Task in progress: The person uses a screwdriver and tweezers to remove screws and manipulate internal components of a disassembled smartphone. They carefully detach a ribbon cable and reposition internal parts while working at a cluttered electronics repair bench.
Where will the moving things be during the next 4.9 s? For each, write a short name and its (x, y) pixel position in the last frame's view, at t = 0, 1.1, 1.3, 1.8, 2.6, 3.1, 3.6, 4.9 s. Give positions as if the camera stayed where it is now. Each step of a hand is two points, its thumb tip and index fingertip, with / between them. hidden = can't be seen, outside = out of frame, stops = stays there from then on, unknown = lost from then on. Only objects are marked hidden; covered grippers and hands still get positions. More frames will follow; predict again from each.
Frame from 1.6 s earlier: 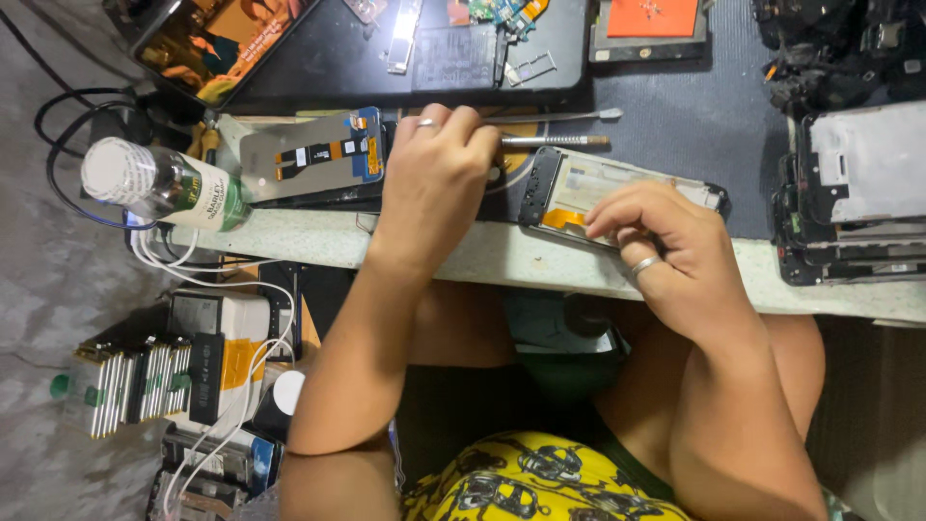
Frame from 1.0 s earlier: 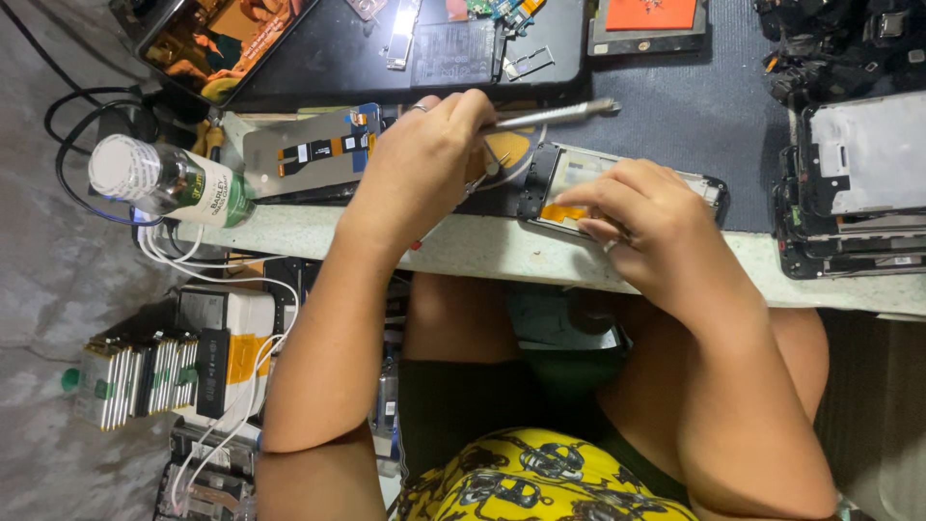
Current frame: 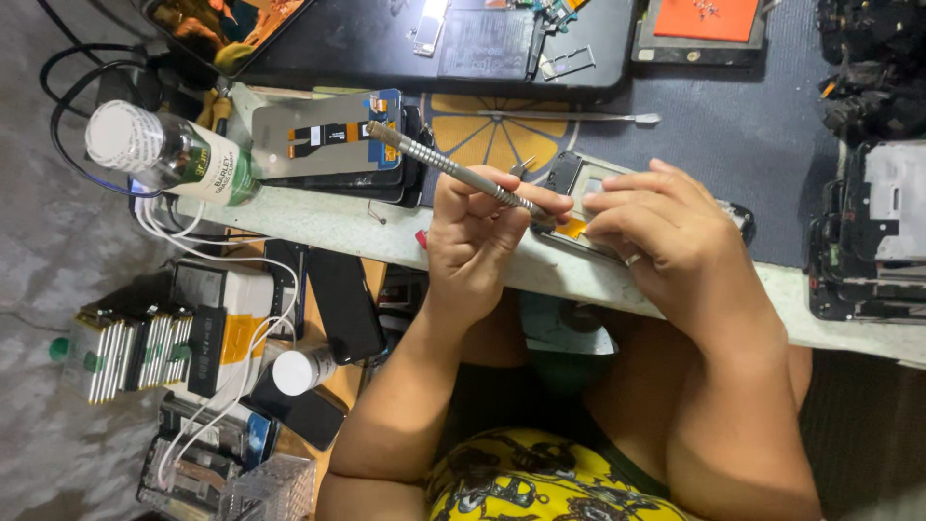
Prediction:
silver metal pry knife: (463, 175) (472, 224) (454, 247) (492, 300) (480, 307) (484, 302) (481, 240) (490, 271)
disassembled smartphone frame: (641, 216) (663, 226) (662, 224) (657, 223) (656, 223) (654, 225) (656, 225) (665, 231)
left hand: (521, 212)/(507, 183) (534, 224)/(521, 209) (515, 238)/(495, 221) (544, 260)/(527, 253) (530, 266)/(517, 260) (530, 269)/(526, 263) (533, 246)/(517, 225) (528, 257)/(530, 249)
right hand: (605, 238)/(604, 228) (633, 246)/(621, 228) (626, 233)/(618, 218) (628, 226)/(612, 209) (632, 239)/(617, 222) (630, 239)/(617, 224) (627, 239)/(617, 227) (613, 257)/(618, 240)

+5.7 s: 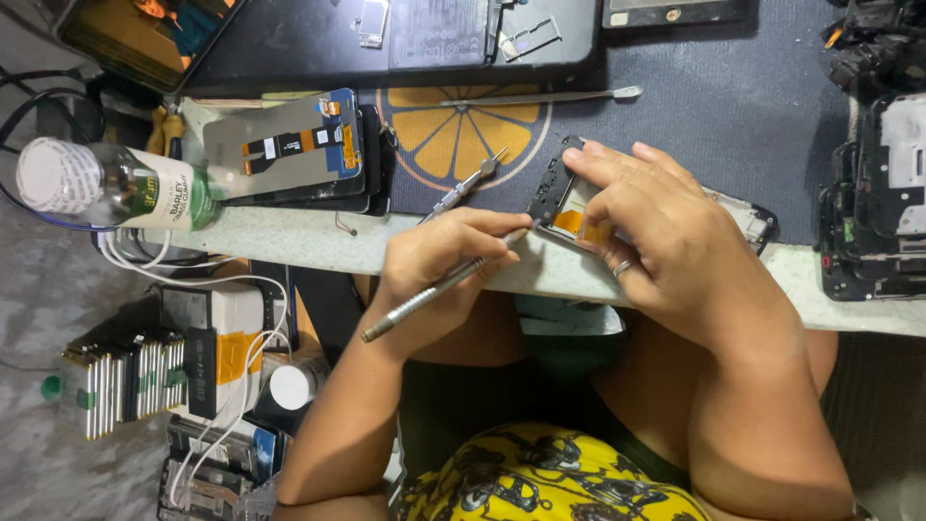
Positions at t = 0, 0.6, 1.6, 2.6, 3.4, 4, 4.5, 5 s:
silver metal pry knife: (443, 284) (442, 288) (463, 323) (486, 321) (494, 327) (466, 311) (496, 331) (499, 330)
green circuit board with orange ribbon cable: (569, 221) (569, 221) (574, 219) (574, 224) (564, 228) (586, 232) stops
left hand: (509, 257)/(496, 252) (496, 258)/(494, 254) (502, 271)/(509, 260) (514, 266)/(510, 263) (530, 258)/(508, 273) (515, 257)/(510, 256) (532, 264)/(514, 268) (531, 262)/(516, 264)
right hand: (602, 245)/(601, 222) (591, 245)/(601, 223) (592, 245)/(605, 226) (558, 232)/(552, 166) (556, 235)/(539, 191) (588, 231)/(540, 182) (573, 225)/(541, 180) (565, 222)/(538, 178)

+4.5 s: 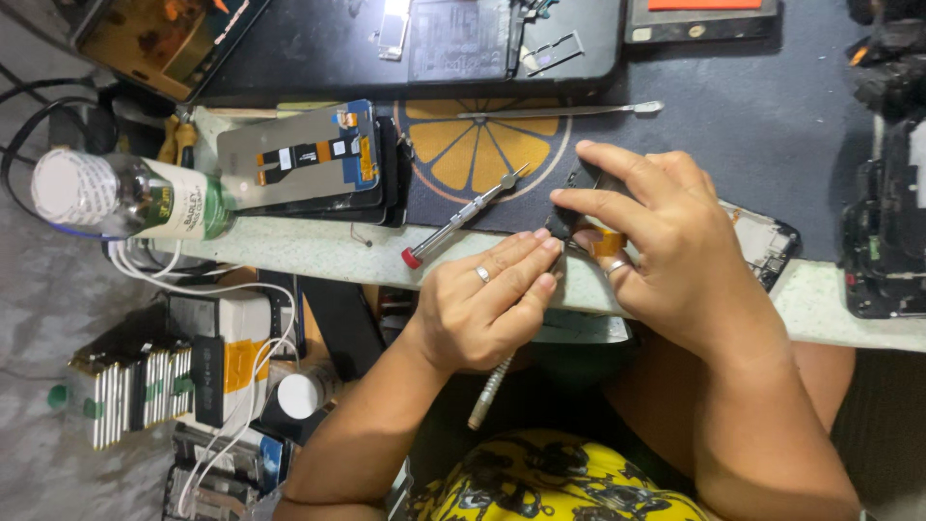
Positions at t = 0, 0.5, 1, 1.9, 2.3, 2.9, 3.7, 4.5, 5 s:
silver metal pry knife: (514, 344) (517, 343) (486, 342) (485, 327) (494, 280) (498, 338) (519, 350) (477, 305) (566, 161)
black plastic speaker cover: (573, 195) (570, 192) (569, 194) (570, 194) (573, 195) (566, 196) (567, 196) (586, 198) (597, 203)
green circuit board with orange ribbon cable: (608, 242) (608, 242) (605, 236) (607, 237) (609, 241) (601, 242) (586, 251) (597, 200) (608, 203)
left hand: (551, 277)/(532, 281) (549, 275)/(534, 277) (534, 274)/(523, 273) (536, 273)/(529, 266) (540, 252)/(536, 247) (539, 273)/(526, 278) (544, 276)/(520, 300) (518, 235)/(499, 237) (521, 221)/(510, 193)
right hand: (590, 238)/(561, 194) (583, 235)/(558, 191) (580, 241)/(559, 196) (579, 241)/(561, 196) (582, 242)/(561, 196) (582, 238)/(558, 193) (574, 240)/(546, 207) (617, 234)/(601, 212) (641, 233)/(612, 219)

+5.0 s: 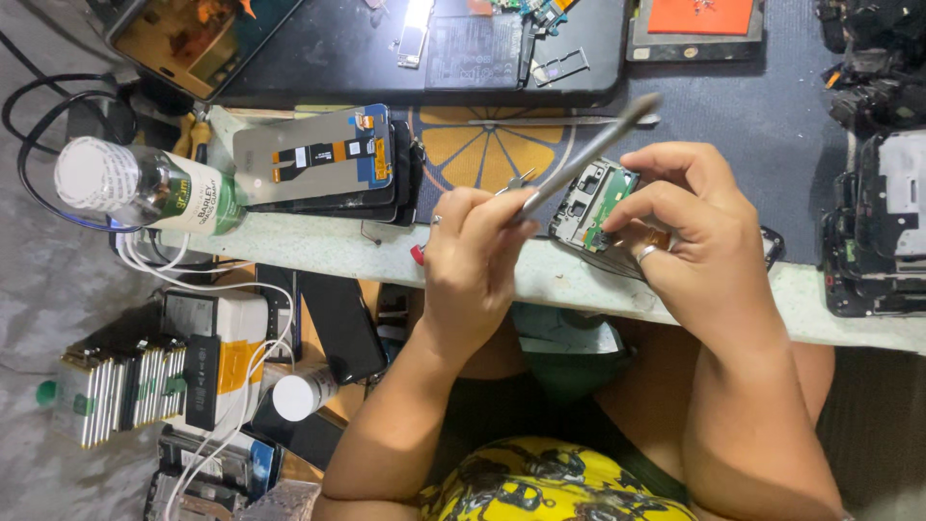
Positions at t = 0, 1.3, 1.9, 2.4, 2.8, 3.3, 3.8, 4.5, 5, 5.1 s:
disassembled smartphone frame: (663, 229) (663, 229) (660, 237) (660, 237) (660, 237) (660, 237) (660, 237) (660, 237) (664, 249) (656, 250)
black plastic speaker cover: (600, 207) (598, 206) (607, 214) (613, 212) (616, 213) (645, 213) (676, 169) outside hidden hidden
green circuit board with orange ribbon cable: (611, 207) (604, 207) (603, 232) (600, 225) (600, 231) (582, 209) (590, 201) (593, 215) (587, 212) (581, 214)
left hand: (530, 221)/(522, 194) (578, 254)/(592, 225) (571, 249)/(582, 212) (570, 259)/(581, 241) (578, 258)/(583, 249) (588, 243)/(567, 226) (585, 238)/(582, 228) (581, 248)/(581, 236) (564, 240)/(563, 208) (572, 243)/(560, 208)
right hand: (640, 236)/(615, 221) (627, 214)/(612, 185) (646, 193)/(645, 169) (627, 204)/(642, 174) (629, 215)/(646, 181) (677, 199)/(691, 172) (707, 171)/(744, 153) outside (630, 278)/(628, 223) (634, 275)/(630, 237)

